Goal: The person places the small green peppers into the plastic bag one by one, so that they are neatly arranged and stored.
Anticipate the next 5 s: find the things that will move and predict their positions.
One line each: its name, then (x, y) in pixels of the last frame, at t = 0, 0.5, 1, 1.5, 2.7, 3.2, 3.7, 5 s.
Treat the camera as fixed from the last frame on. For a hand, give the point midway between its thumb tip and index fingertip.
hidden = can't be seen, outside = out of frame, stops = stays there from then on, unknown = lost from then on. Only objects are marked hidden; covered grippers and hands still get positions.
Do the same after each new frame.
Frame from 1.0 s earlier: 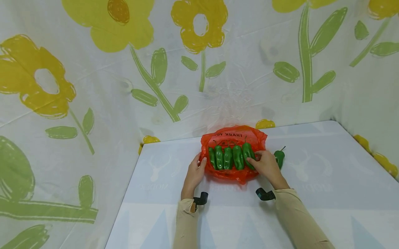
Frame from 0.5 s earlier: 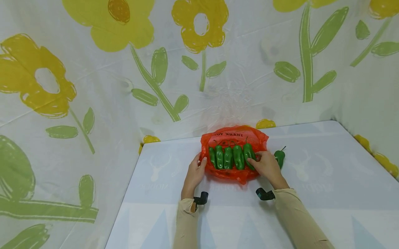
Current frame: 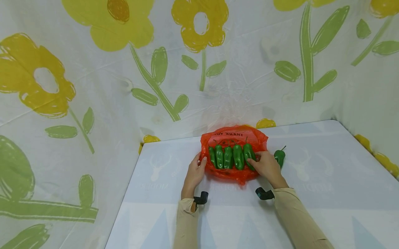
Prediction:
right hand: (251, 161) (250, 160) (249, 161) (251, 162) (284, 148) (295, 152) (294, 158) (282, 162)

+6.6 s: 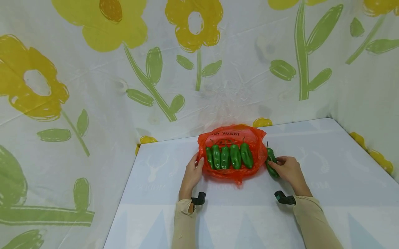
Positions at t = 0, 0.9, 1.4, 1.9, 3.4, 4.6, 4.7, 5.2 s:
small green pepper: (272, 163) (276, 157) (275, 155) (273, 153) (253, 147) (252, 149) stops
right hand: (274, 163) (279, 157) (278, 155) (275, 153) (254, 146) (253, 149) (253, 149) (254, 153)

